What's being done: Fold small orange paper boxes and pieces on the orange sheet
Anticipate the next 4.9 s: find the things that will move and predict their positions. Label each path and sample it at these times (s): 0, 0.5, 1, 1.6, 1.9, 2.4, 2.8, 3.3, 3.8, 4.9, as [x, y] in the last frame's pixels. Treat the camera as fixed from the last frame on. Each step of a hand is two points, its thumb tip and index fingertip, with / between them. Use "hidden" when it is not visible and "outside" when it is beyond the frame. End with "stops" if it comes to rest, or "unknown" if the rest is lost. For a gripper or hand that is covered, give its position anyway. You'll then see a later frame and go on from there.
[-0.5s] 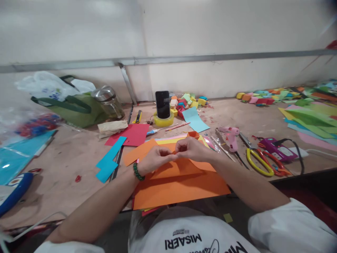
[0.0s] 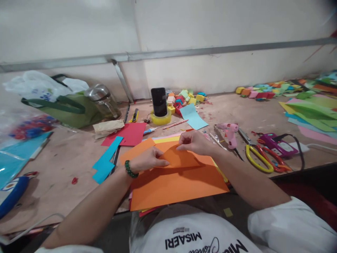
small orange paper square: [178, 157] [179, 154] [181, 160] [179, 165] [177, 166] [178, 162] [177, 164] [177, 162] [177, 161] [180, 158]
left hand: [171, 165]/[160, 168] [169, 152]/[168, 144] [178, 170]/[177, 169] [173, 178]/[170, 179] [170, 179]/[171, 179] [164, 177]/[161, 180] [154, 176]/[154, 172] [171, 179]/[172, 167] [154, 171]/[154, 170] [166, 163]/[171, 151]
right hand: [176, 149]/[182, 147] [179, 145]/[184, 144] [177, 151]/[180, 150] [182, 161]/[180, 163] [184, 174]/[185, 176] [199, 178]/[201, 182] unknown

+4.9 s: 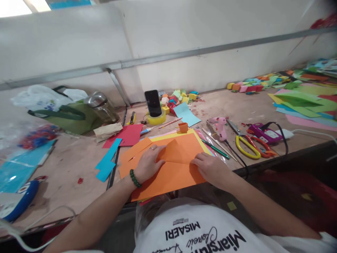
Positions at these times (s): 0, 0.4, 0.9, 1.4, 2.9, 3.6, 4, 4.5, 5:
small orange paper square: [174, 153] [176, 153] [167, 152] [172, 162] [174, 155] [172, 156] [174, 156] [171, 154] [171, 149]
left hand: [162, 159]/[166, 148] [170, 163]/[171, 148] [164, 153]/[167, 143] [152, 161]/[167, 149] [165, 155]/[160, 161] [164, 158]/[159, 163] [163, 159]/[159, 165] [162, 149]/[160, 154] [159, 146]/[154, 155]
right hand: [198, 163]/[192, 165] [186, 148]/[187, 152] [181, 156]/[174, 158] [197, 165]/[186, 166] [185, 151]/[192, 159] [181, 160]/[182, 145] [181, 159]/[182, 147] [179, 151]/[186, 153] [179, 143]/[184, 142]

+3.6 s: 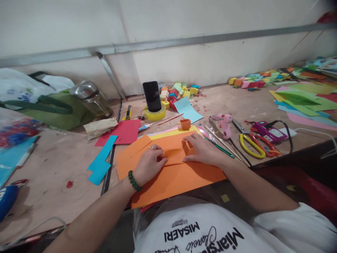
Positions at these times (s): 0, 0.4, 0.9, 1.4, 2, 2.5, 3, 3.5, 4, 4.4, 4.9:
left hand: [166, 158]/[160, 164] [165, 159]/[160, 166] [165, 149]/[161, 154] [162, 146]/[156, 156] [162, 146]/[158, 152] [161, 147]/[156, 153] [161, 148]/[156, 152] [161, 148]/[156, 152] [161, 148]/[156, 153] [161, 155]/[162, 149] [159, 160]/[173, 160]
right hand: [184, 159]/[184, 143] [183, 159]/[184, 145] [183, 151]/[190, 153] [184, 142]/[188, 142] [187, 141]/[191, 145] [187, 141]/[190, 143] [187, 140]/[190, 143] [188, 140]/[189, 137] [189, 140]/[190, 139] [186, 150]/[189, 151] [187, 150]/[182, 149]

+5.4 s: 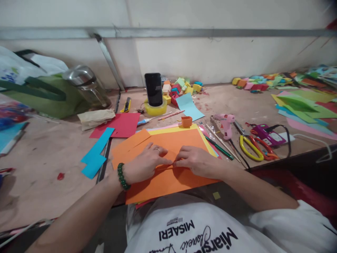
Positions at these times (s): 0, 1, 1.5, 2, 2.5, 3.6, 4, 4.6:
small orange paper square: [173, 156] [179, 159] [178, 159] [175, 160] [174, 159] [173, 161] [175, 161] [182, 169]
left hand: [154, 161]/[173, 164] [151, 164]/[171, 168] [169, 171]/[174, 171] [153, 178]/[161, 174] [152, 180]/[161, 175] [157, 173]/[163, 165] [167, 176]/[170, 178] [167, 175]/[171, 176]
right hand: [185, 162]/[173, 167] [199, 169]/[198, 173] [187, 172]/[183, 172] [186, 172]/[180, 173] [194, 174]/[191, 173] [186, 155]/[187, 153] [196, 163]/[190, 166] [202, 175]/[190, 172]

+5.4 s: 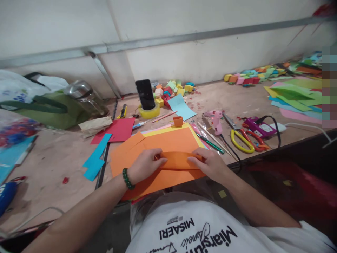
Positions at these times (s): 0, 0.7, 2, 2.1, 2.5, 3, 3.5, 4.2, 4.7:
small orange paper square: [178, 161] [178, 161] [174, 153] [174, 153] [175, 152] [174, 152] [173, 158] [173, 158] [169, 159]
left hand: [165, 159]/[161, 163] [164, 157]/[161, 158] [163, 148]/[158, 152] [162, 148]/[158, 151] [161, 148]/[157, 151] [160, 148]/[156, 152] [158, 154]/[158, 157] [160, 164]/[169, 165] [158, 170]/[167, 173]
right hand: [189, 157]/[191, 160] [187, 157]/[192, 156] [188, 144]/[192, 138] [188, 144]/[192, 139] [189, 144]/[193, 141] [186, 144]/[190, 140] [184, 149]/[185, 143] [184, 151]/[178, 153] [174, 171]/[173, 174]

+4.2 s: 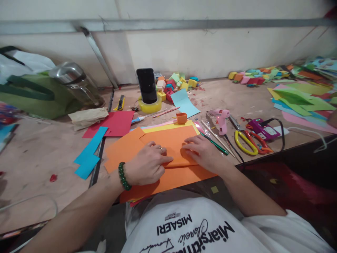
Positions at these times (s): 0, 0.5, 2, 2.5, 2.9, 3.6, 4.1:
small orange paper square: [176, 157] [172, 159] [172, 159] [176, 160] [174, 160] [176, 167] [175, 164]
left hand: [162, 164]/[172, 165] [160, 171]/[169, 173] [155, 183]/[163, 173] [152, 183]/[162, 172] [155, 181]/[162, 172] [165, 180]/[173, 177] [153, 173]/[165, 168]
right hand: [188, 150]/[181, 152] [177, 172]/[176, 174] [183, 177]/[183, 175] [208, 166]/[202, 172] [186, 156]/[183, 146] [191, 164]/[184, 166] [195, 165]/[187, 167]

